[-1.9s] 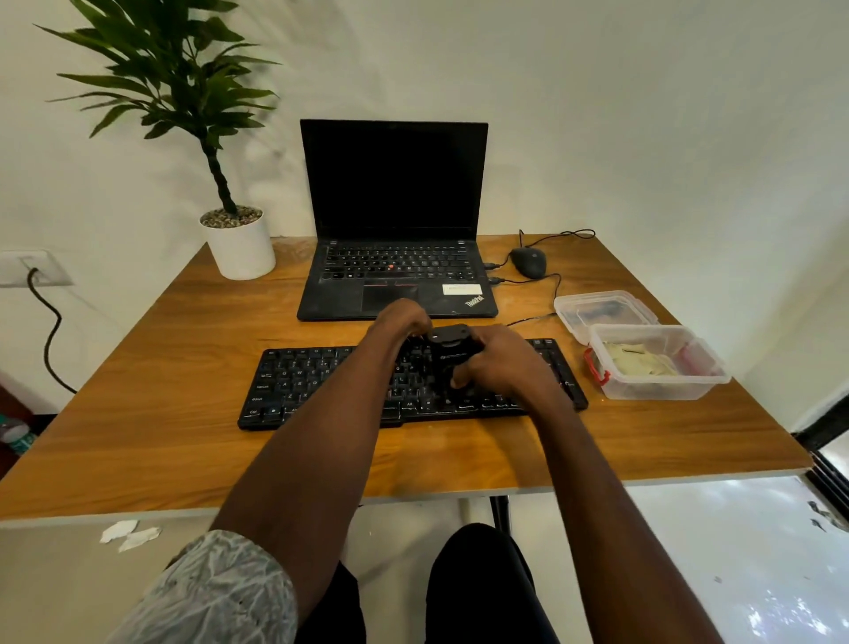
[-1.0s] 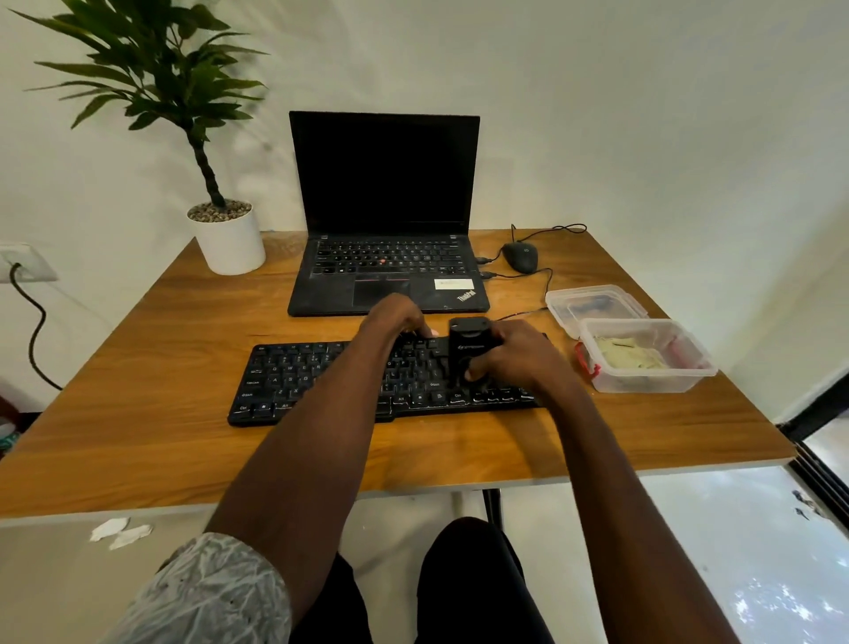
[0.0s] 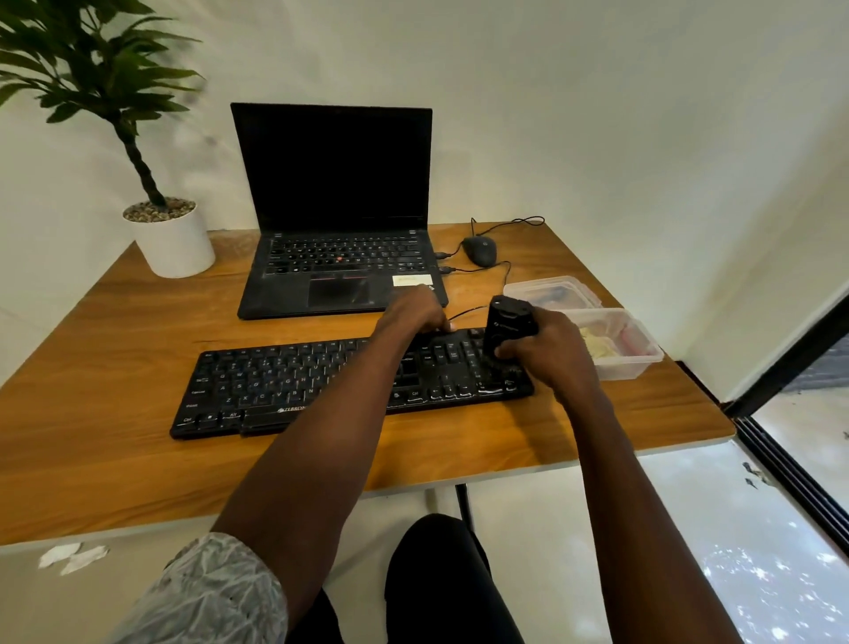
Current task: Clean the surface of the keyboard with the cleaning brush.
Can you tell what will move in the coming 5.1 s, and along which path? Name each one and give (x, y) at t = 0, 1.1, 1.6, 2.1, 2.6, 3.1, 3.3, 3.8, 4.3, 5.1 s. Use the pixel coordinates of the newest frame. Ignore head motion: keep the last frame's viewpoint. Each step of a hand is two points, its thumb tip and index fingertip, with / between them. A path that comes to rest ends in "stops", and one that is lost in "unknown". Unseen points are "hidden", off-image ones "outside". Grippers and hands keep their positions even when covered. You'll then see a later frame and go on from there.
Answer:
black cleaning brush: (508, 328) (516, 331) (504, 327) (515, 339) (520, 339) (537, 374) (555, 376) (514, 386) (467, 403) (468, 380)
right hand: (498, 351)/(506, 319) (516, 354)/(515, 324) (499, 353)/(500, 323) (513, 356)/(518, 329) (511, 362)/(520, 336) (514, 380)/(543, 364) (530, 379)/(556, 364) (489, 395)/(512, 372) (446, 416)/(468, 389) (449, 393)/(470, 370)

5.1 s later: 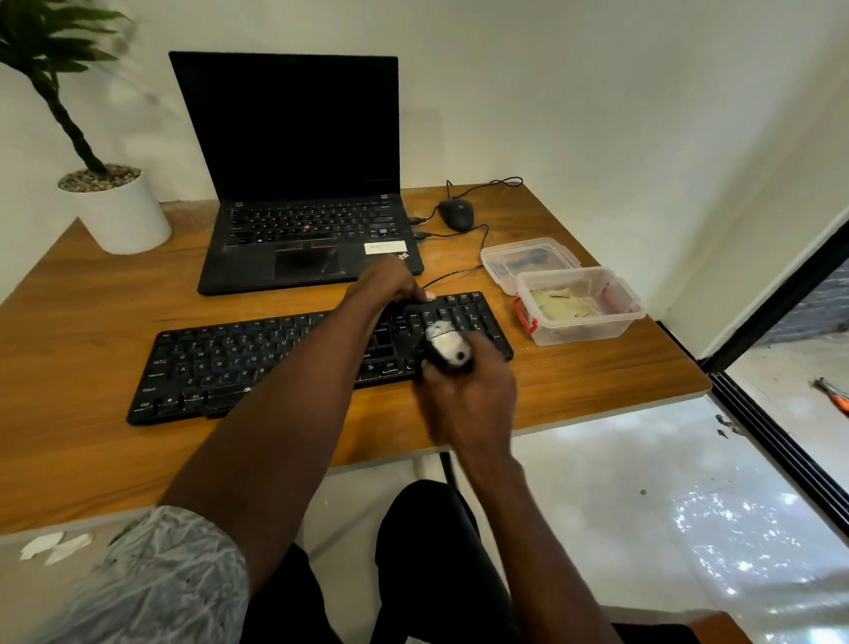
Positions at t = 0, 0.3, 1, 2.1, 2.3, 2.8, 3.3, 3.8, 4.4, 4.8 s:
black cleaning brush: (443, 347) (518, 328) (458, 337) (441, 332) (456, 312) (448, 332) (417, 334) (436, 310) (472, 310) (474, 323)
left hand: (434, 301)/(402, 289) (434, 300)/(401, 285) (431, 300)/(407, 292) (431, 299)/(406, 293) (429, 300)/(406, 293) (430, 301)/(406, 294) (415, 293)/(403, 295) (417, 298)/(401, 294) (430, 299)/(401, 287) (432, 300)/(400, 287)
right hand: (424, 361)/(446, 336) (495, 341)/(521, 315) (438, 334)/(456, 316) (426, 330)/(439, 318) (442, 309)/(449, 303) (435, 312)/(443, 311) (408, 318)/(418, 321) (422, 304)/(432, 301) (458, 298)/(470, 299) (463, 310)/(474, 306)

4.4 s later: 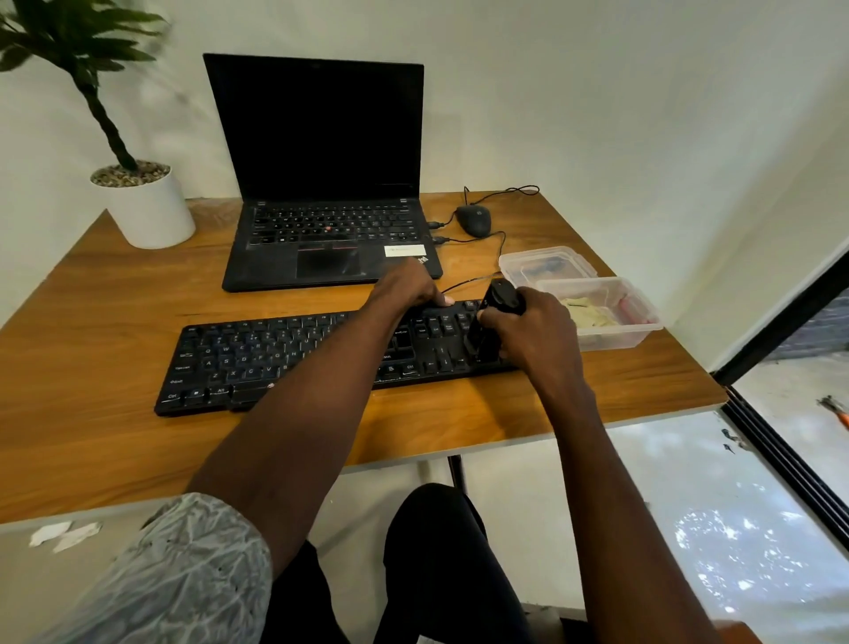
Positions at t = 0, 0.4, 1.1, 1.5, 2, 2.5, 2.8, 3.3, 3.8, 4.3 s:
black cleaning brush: (495, 316) (497, 329) (426, 341) (392, 341) (355, 362) (358, 368) (342, 402) (319, 421) (313, 412) (331, 353)
left hand: (449, 304)/(421, 291) (451, 305)/(419, 291) (458, 304)/(419, 299) (411, 306)/(388, 303) (393, 307)/(359, 299) (390, 306)/(356, 293) (388, 305)/(352, 284) (388, 307)/(353, 290) (389, 307)/(352, 290) (390, 306)/(355, 297)
right hand: (481, 304)/(493, 305) (487, 316)/(496, 313) (410, 338)/(421, 324) (376, 345)/(390, 322) (336, 367)/(355, 339) (333, 375)/(353, 347) (350, 423)/(339, 376) (338, 441)/(316, 393) (326, 419)/(313, 383) (311, 360)/(333, 350)

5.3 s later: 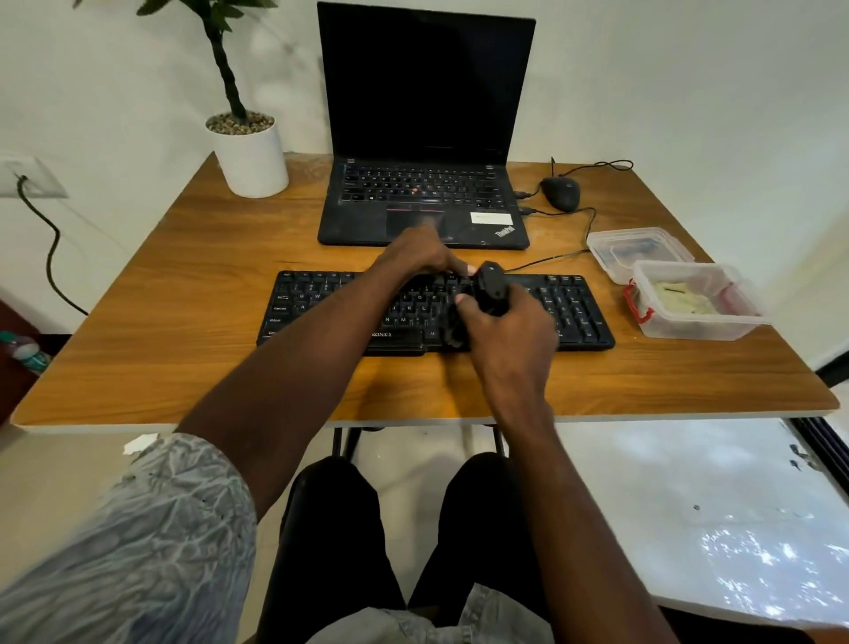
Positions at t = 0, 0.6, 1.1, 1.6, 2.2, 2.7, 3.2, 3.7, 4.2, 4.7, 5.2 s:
black cleaning brush: (480, 299) (455, 284) (445, 283) (381, 291) (332, 295) (336, 300) (367, 296) (339, 294) (277, 290) (252, 291) (264, 289)
left hand: (473, 268)/(439, 242) (428, 297)/(444, 264) (306, 265)/(295, 249) (282, 282)/(281, 279) (277, 283)/(282, 280) (277, 282)/(279, 278) (275, 282)/(277, 281) (278, 284)/(279, 284) (255, 308)/(266, 298) (239, 293)/(247, 300) (247, 295)/(258, 298)
right hand: (460, 291)/(474, 290) (434, 269)/(464, 249) (434, 277)/(454, 256) (369, 296)/(368, 256) (321, 316)/(320, 282) (323, 317)/(324, 288) (356, 311)/(356, 287) (328, 311)/(335, 291) (267, 311)/(278, 293) (244, 313)/(255, 295) (245, 297)/(261, 282)

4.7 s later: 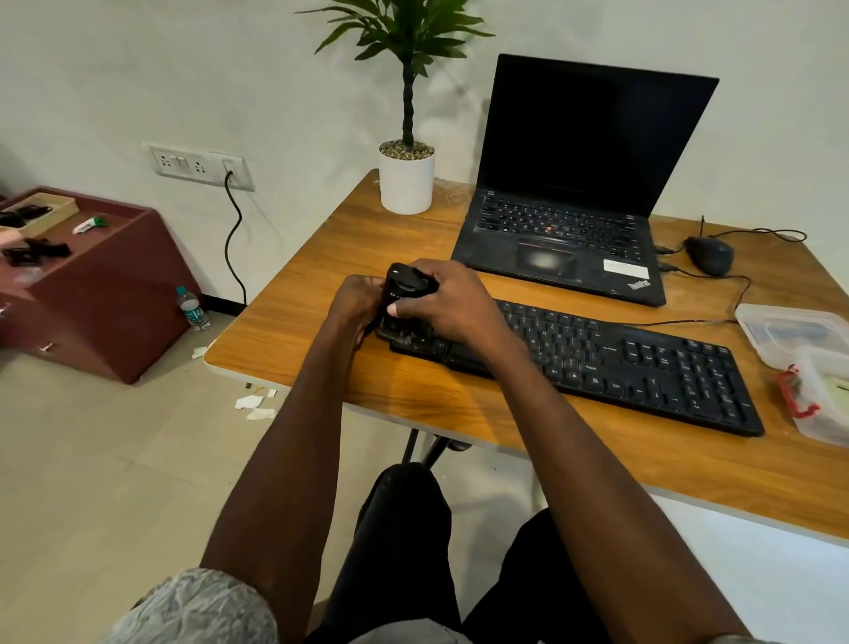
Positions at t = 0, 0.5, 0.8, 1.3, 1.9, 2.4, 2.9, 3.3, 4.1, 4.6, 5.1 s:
black cleaning brush: (403, 295) (411, 295) (410, 304) (436, 283) (462, 296) (469, 302) (458, 296) (457, 270) (424, 265) (461, 267) (492, 296)
left hand: (381, 293)/(389, 301) (388, 297)/(397, 301) (375, 295)/(388, 298) (406, 301)/(405, 298) (405, 303)/(404, 299) (406, 303)/(405, 299) (401, 302)/(411, 295) (402, 301)/(410, 295) (399, 302)/(404, 292) (401, 301)/(417, 293) (403, 291)/(422, 290)
right hand: (393, 312)/(403, 299) (395, 298)/(409, 289) (398, 320)/(406, 306) (420, 287)/(438, 284) (443, 299)/(459, 287) (452, 305)/(462, 287) (440, 299)/(456, 294) (440, 278)/(453, 265) (418, 280)/(427, 268) (447, 274)/(458, 254) (480, 298)/(495, 290)

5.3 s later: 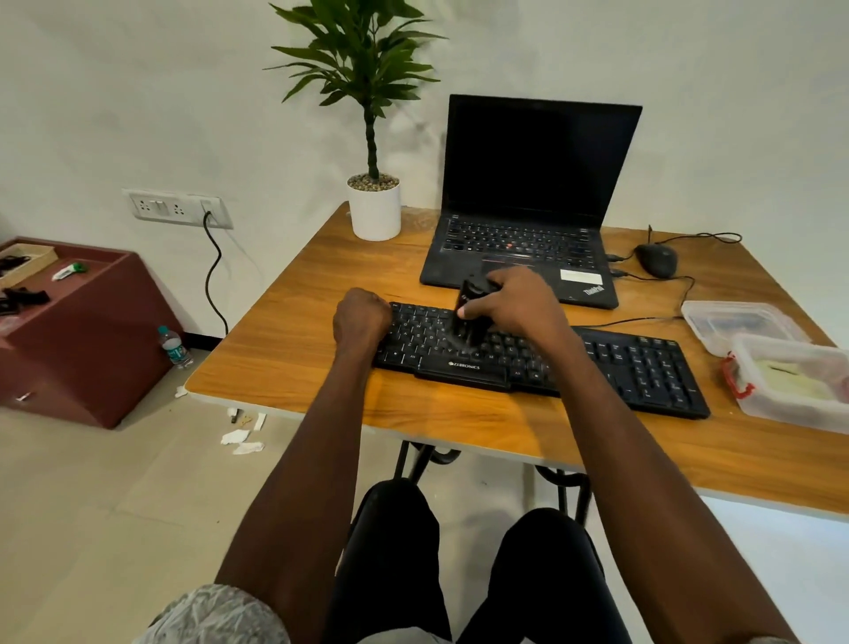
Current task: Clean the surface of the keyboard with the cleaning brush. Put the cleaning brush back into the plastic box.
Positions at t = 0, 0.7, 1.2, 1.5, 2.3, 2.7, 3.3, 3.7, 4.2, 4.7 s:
black cleaning brush: (474, 308) (609, 322) (662, 340) (653, 353) (666, 363) (711, 311) (743, 296) (738, 313) (786, 318) (786, 318)
left hand: (380, 305)/(388, 308) (492, 307)/(495, 285) (572, 309)/(576, 291) (583, 315)/(586, 298) (598, 317)/(604, 302) (624, 315)/(629, 303) (701, 325)/(704, 312) (711, 327)/(713, 315) (752, 349)/(752, 331) (749, 356)/(764, 363)
right hand: (464, 310)/(481, 303) (606, 311)/(623, 311) (670, 342)/(648, 339) (656, 347)/(633, 331) (671, 341)/(641, 342) (702, 298)/(695, 286) (746, 321)/(732, 287) (748, 336)/(730, 302) (807, 366)/(812, 358) (774, 389)/(794, 363)

